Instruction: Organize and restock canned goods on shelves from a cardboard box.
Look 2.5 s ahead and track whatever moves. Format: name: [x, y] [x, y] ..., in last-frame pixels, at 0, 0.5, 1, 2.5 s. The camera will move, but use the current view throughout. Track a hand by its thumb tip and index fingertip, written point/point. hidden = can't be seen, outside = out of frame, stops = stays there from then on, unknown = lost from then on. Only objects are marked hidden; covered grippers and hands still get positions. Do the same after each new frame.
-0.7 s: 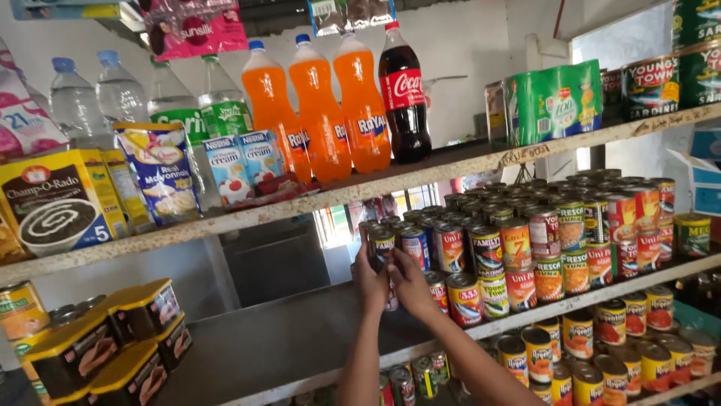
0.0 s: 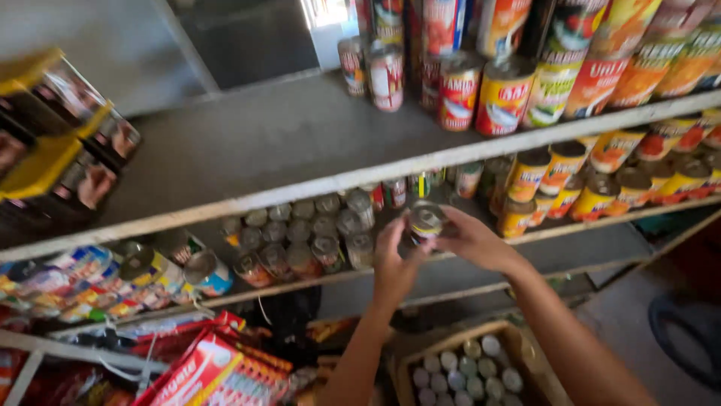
small dark can with yellow label: [425, 224] [390, 228] [385, 211] hidden
red and white Young's Town can: [385, 78] [385, 78] [385, 78] [410, 140]
left hand: [431, 246]/[409, 214] [389, 249]/[376, 232] [394, 243]/[385, 227] [418, 161]/[381, 124]
right hand: [432, 243]/[423, 213] [399, 244]/[398, 225] [402, 250]/[397, 228] [424, 167]/[432, 117]

